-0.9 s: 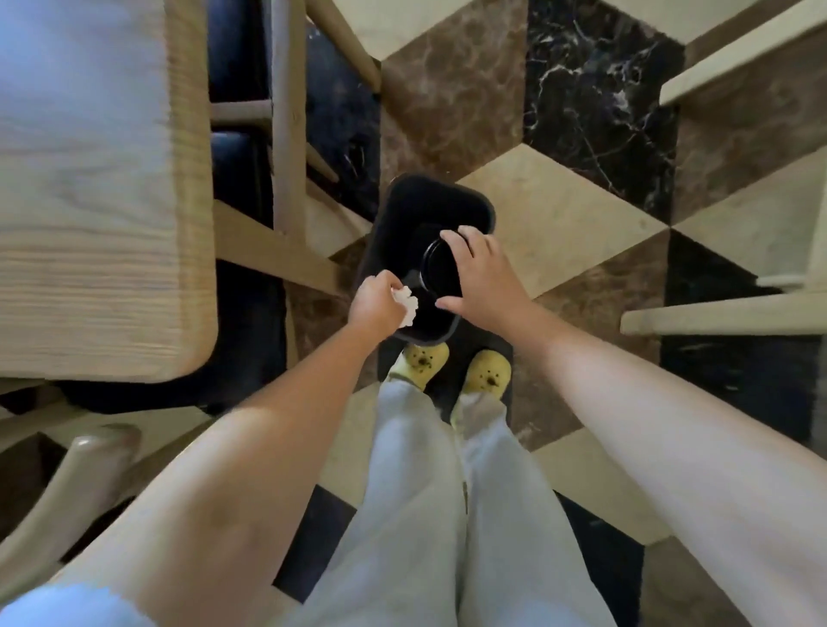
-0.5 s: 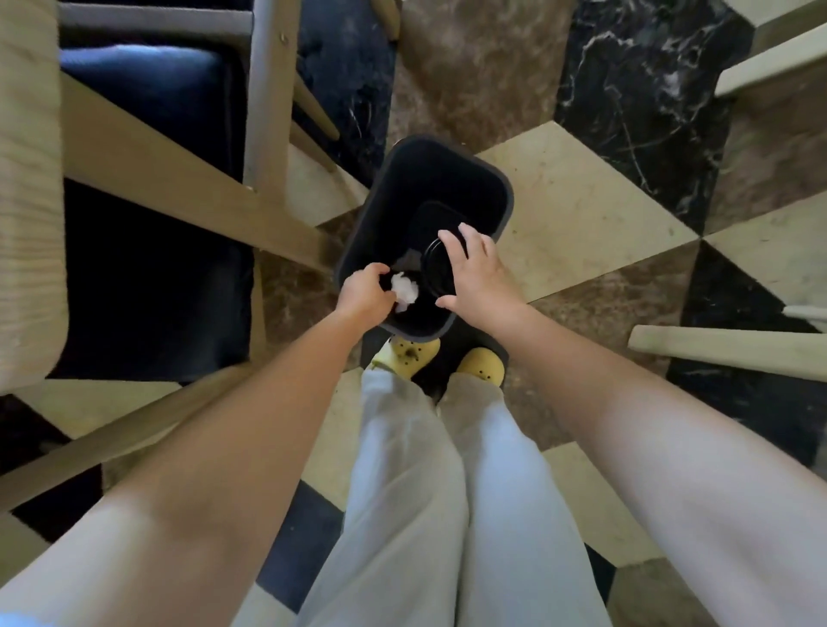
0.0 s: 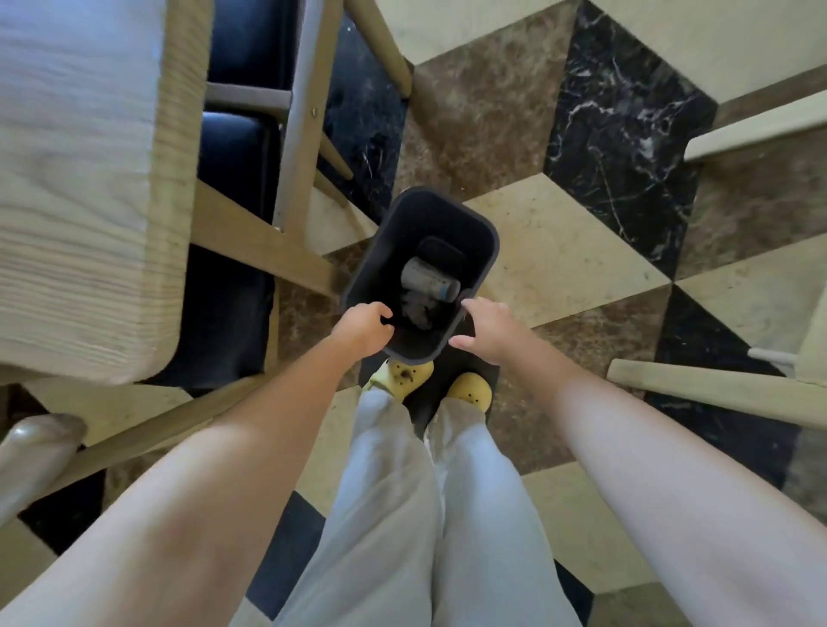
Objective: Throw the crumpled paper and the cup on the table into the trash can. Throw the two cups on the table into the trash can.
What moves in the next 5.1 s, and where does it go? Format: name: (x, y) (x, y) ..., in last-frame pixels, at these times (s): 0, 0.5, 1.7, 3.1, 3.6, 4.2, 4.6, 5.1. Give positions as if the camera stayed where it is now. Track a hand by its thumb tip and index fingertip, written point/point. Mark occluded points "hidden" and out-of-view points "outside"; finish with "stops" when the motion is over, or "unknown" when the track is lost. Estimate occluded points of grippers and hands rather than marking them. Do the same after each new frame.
left hand: (388, 322)/(387, 307) (460, 222)/(447, 234) outside outside unknown
right hand: (449, 338)/(465, 299) (578, 231)/(585, 199) unknown

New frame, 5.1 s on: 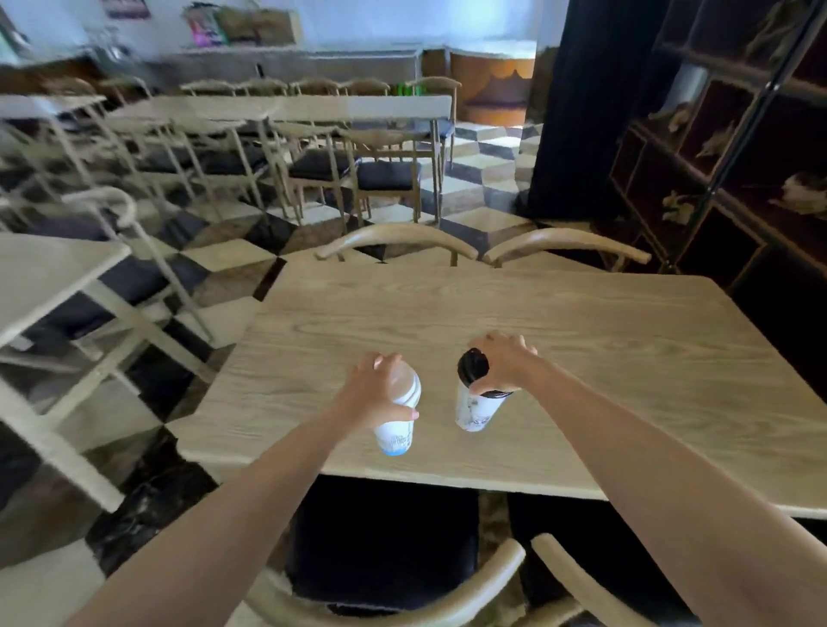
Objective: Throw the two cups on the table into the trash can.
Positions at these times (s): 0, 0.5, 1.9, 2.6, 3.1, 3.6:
plastic cup with white lid: (397, 411) (127, 455) (111, 419) (165, 348) (236, 354) (248, 369)
paper cup with black lid: (479, 393) (217, 402) (189, 408) (227, 359) (270, 376) (278, 396)
left hand: (416, 413)/(397, 351) (138, 445)/(105, 390) (123, 411)/(119, 385) (171, 344)/(178, 324) (238, 362)/(234, 343) (251, 380)/(253, 361)
right hand: (469, 392)/(468, 345) (184, 411)/(177, 361) (156, 398)/(173, 368) (201, 343)/(223, 321) (254, 363)/(278, 347) (259, 384)/(283, 369)

